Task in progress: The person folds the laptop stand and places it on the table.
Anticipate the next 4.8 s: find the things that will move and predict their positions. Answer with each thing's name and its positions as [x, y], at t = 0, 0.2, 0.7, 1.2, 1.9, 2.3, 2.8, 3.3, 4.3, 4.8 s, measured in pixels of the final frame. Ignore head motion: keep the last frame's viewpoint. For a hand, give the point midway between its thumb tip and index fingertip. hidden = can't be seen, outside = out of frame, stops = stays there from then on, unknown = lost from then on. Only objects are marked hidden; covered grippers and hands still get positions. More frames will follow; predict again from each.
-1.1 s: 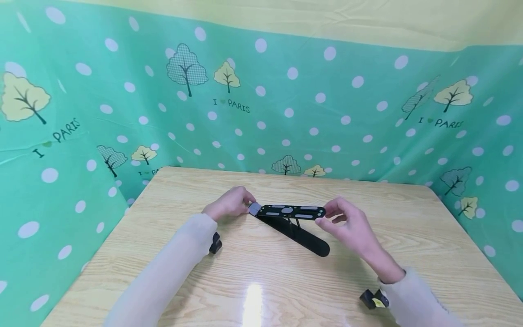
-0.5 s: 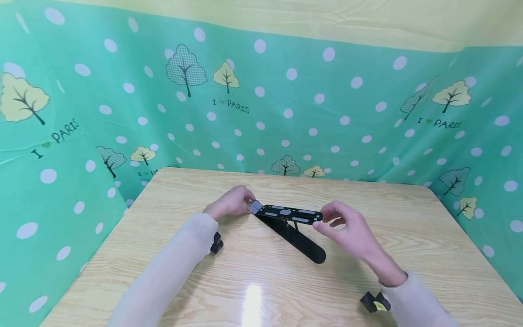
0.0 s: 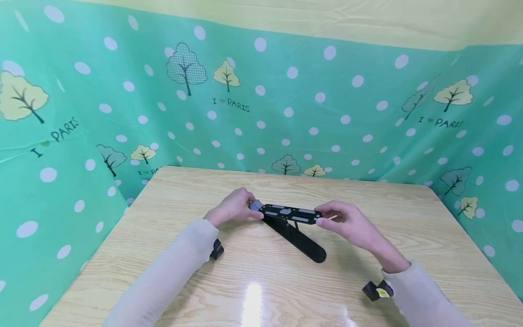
left hand: [256, 214] [257, 213] [259, 208] [264, 204] [269, 204] [272, 203] [273, 203] [265, 204] [266, 229] [268, 233]
right hand: [314, 218] [314, 219] [309, 226] [299, 231] [287, 235] [284, 237] [283, 237] [291, 228] [293, 230] [288, 232]

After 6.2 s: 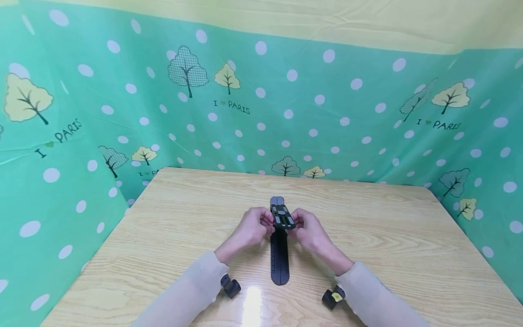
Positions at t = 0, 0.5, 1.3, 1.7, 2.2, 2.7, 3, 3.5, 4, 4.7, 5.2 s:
right hand: [288, 230] [286, 223] [286, 223] [288, 223] [288, 220] [288, 219] [287, 220] [286, 225] [284, 233] [283, 237] [283, 241]

